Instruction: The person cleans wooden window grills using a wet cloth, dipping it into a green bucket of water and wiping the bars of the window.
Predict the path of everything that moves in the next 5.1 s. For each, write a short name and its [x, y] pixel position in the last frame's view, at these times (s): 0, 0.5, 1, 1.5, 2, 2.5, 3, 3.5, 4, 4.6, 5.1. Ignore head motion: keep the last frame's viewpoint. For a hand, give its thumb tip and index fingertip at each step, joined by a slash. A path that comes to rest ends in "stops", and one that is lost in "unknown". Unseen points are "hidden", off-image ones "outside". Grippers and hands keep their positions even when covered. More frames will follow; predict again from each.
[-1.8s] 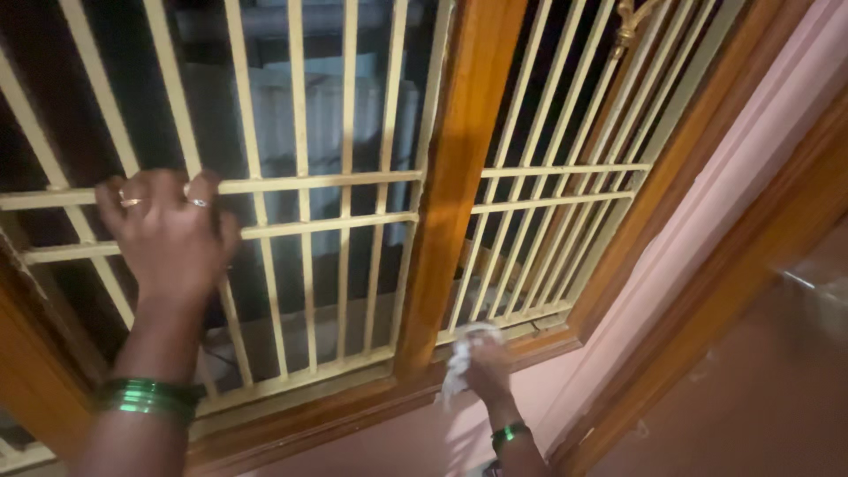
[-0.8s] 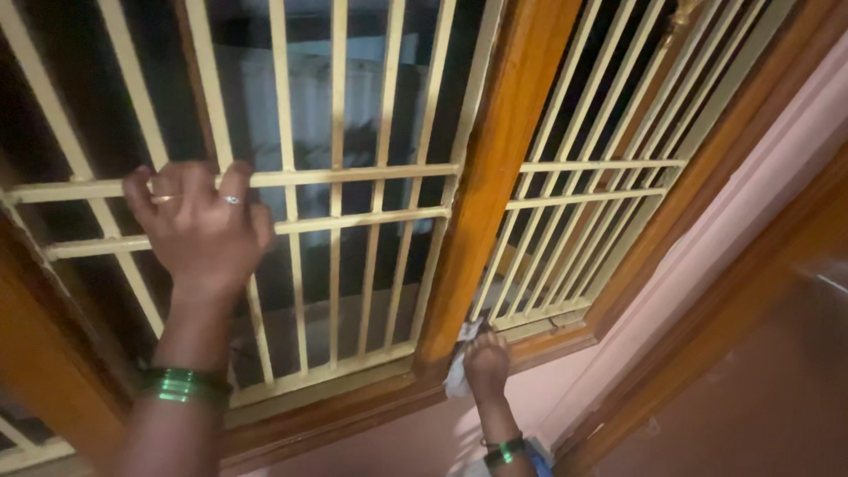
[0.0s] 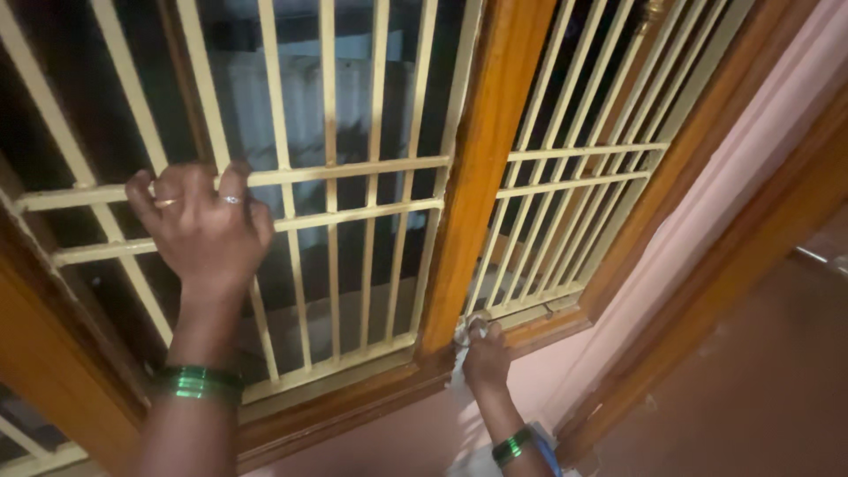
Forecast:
white cleaning cloth: [464, 347] [461, 353] [457, 373] [467, 361] [473, 358] [481, 360] [478, 361] [480, 359] [481, 359] [482, 360] [491, 359]
right hand: [476, 348]/[474, 327] [468, 354]/[468, 332] [470, 346]/[463, 330] [466, 326]/[465, 314] [485, 337]/[483, 313] [507, 346]/[503, 322] [495, 336]/[497, 315] [499, 349]/[498, 314] [503, 339]/[501, 317] [502, 337]/[515, 314] [507, 309]/[512, 299]

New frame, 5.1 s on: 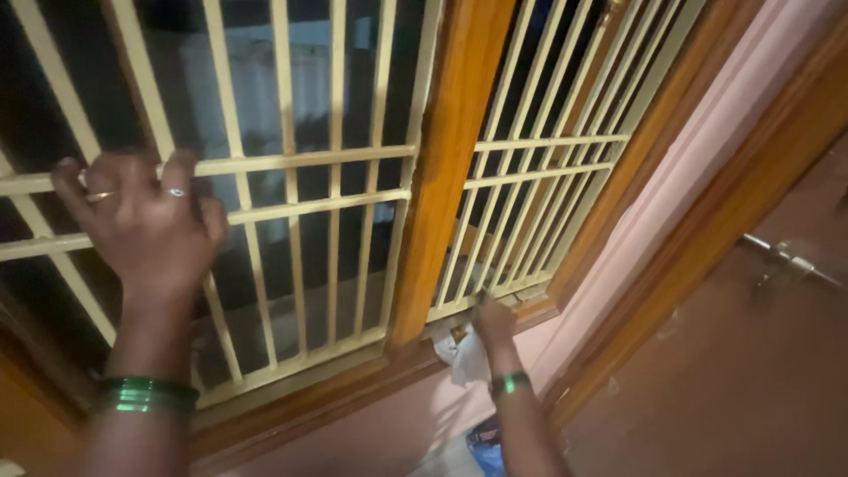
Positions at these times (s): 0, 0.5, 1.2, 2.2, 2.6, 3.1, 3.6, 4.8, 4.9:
white cleaning cloth: [462, 351] [462, 350] [451, 354] [444, 333] [447, 340] [449, 341] [436, 368] [468, 316] [461, 320]
right hand: [477, 301]/[482, 291] [476, 303]/[479, 293] [456, 326]/[464, 307] [450, 343]/[453, 309] [456, 342]/[455, 309] [461, 339]/[462, 306] [443, 338]/[444, 317] [476, 300]/[492, 282] [465, 305]/[477, 290]

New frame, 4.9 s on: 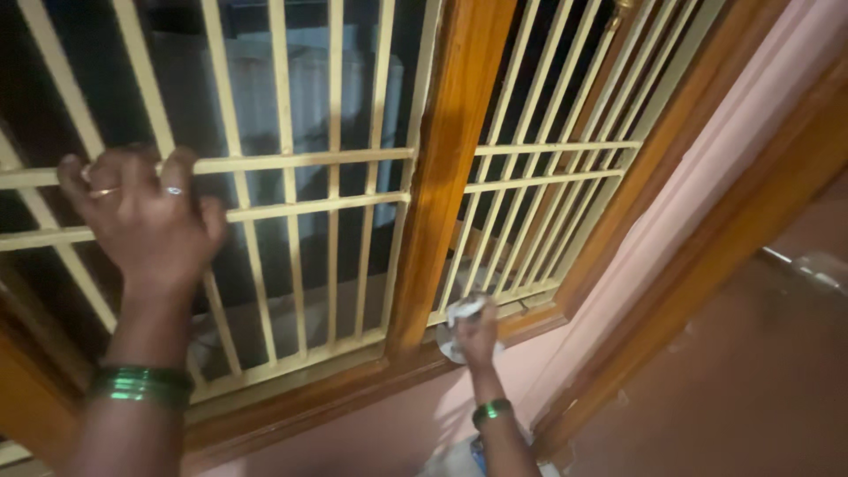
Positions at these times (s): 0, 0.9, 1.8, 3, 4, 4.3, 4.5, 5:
white cleaning cloth: [458, 323] [505, 289] [487, 312] [474, 324] [501, 322] [514, 298] [509, 295] [501, 305]
left hand: [185, 201]/[174, 181] [163, 208]/[157, 185] [164, 201]/[149, 189] [175, 212]/[160, 189] [182, 204]/[171, 184] [178, 204]/[158, 190] [171, 212]/[163, 178] [168, 220]/[163, 185]
right hand: [462, 309]/[475, 293] [497, 271]/[517, 264] [492, 313]/[491, 300] [476, 317]/[481, 299] [503, 322]/[512, 316] [519, 287]/[529, 262] [498, 294]/[518, 273] [496, 310]/[509, 300]

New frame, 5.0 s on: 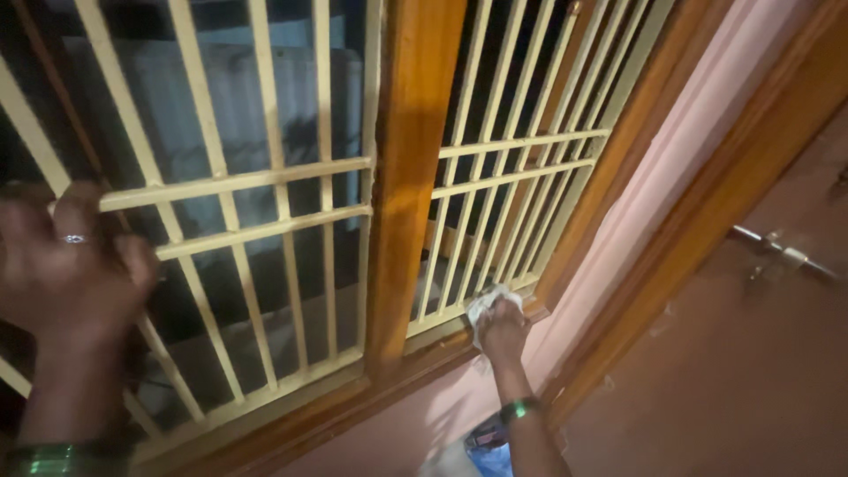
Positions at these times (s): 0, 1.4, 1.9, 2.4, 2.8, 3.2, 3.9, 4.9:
white cleaning cloth: [488, 307] [487, 307] [502, 303] [497, 301] [505, 294] [511, 293] [432, 356] [511, 323]
left hand: [107, 259]/[95, 222] [123, 240]/[96, 204] [132, 253]/[97, 202] [117, 255]/[95, 214] [97, 257]/[82, 225] [104, 256]/[87, 226] [107, 254]/[95, 228] [97, 270]/[85, 233]
right hand: [483, 314]/[495, 302] [491, 301]/[502, 287] [516, 296]/[510, 285] [497, 290]/[505, 288] [501, 284]/[524, 273] [503, 287]/[511, 281] [419, 364]/[435, 344] [485, 297]/[492, 282]

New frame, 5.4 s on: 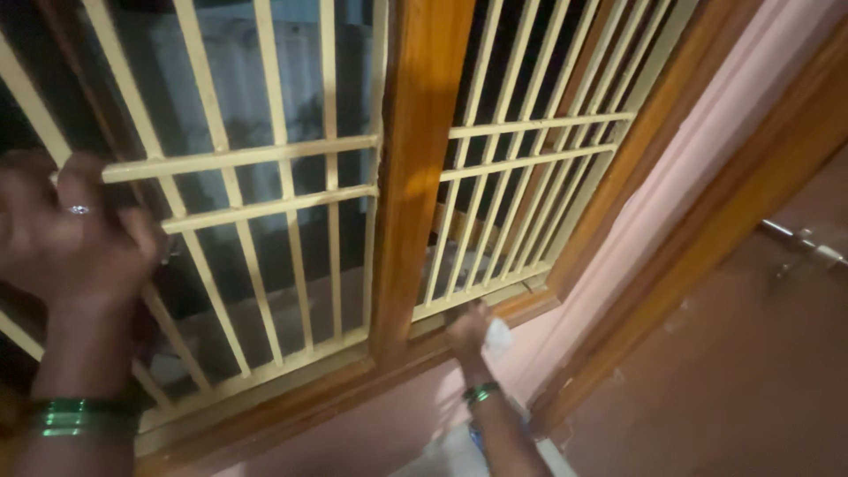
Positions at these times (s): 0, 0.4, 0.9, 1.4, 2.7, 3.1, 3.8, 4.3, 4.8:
white cleaning cloth: [494, 334] [457, 363] [525, 308] [466, 319] [494, 331] [545, 297] [477, 327] [492, 334] [473, 337]
left hand: [106, 233]/[98, 194] [105, 234]/[91, 191] [102, 231]/[94, 198] [112, 224]/[96, 185] [111, 241]/[87, 210] [117, 242]/[96, 210] [113, 232]/[89, 194] [109, 232]/[90, 195] [94, 233]/[82, 192]
right hand: [459, 307]/[470, 289] [423, 343]/[426, 343] [540, 303]/[540, 295] [466, 334]/[467, 321] [511, 332]/[514, 317] [537, 296]/[543, 283] [468, 342]/[473, 331] [499, 306]/[510, 296] [489, 306]/[491, 300]

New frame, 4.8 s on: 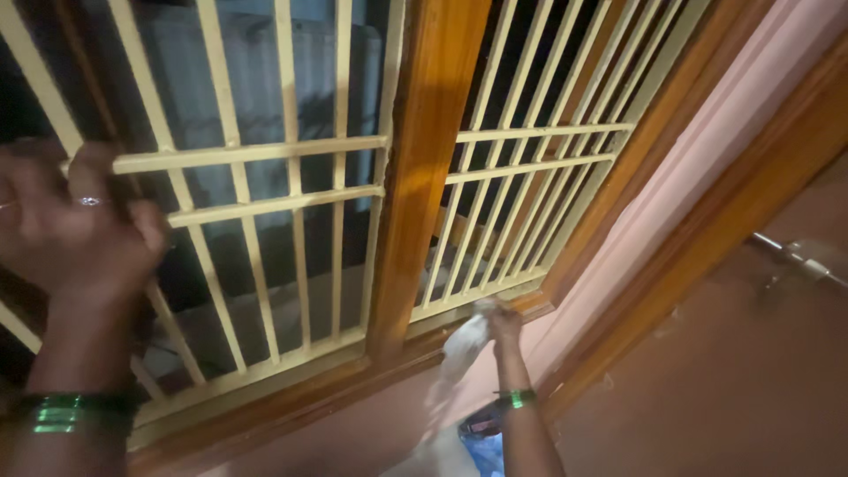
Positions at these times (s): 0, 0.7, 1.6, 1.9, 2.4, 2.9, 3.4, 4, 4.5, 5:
white cleaning cloth: [468, 338] [567, 220] [581, 194] [545, 251] [539, 283] [623, 171] [557, 171] [483, 212] [550, 152] [468, 161]
left hand: [108, 223]/[99, 183] [107, 220]/[82, 184] [94, 235]/[77, 198] [94, 233]/[75, 193] [110, 216]/[75, 199] [96, 202]/[62, 192] [115, 202]/[70, 181] [120, 198]/[85, 175] [125, 202]/[105, 172] [132, 206]/[112, 168]
right hand: [484, 307]/[485, 302] [558, 214]/[568, 199] [586, 179]/[587, 182] [540, 248]/[544, 246] [534, 274]/[540, 274] [613, 158]/[633, 147] [520, 157]/[515, 160] [478, 217]/[512, 181] [527, 129]/[538, 107] [449, 175]/[453, 135]

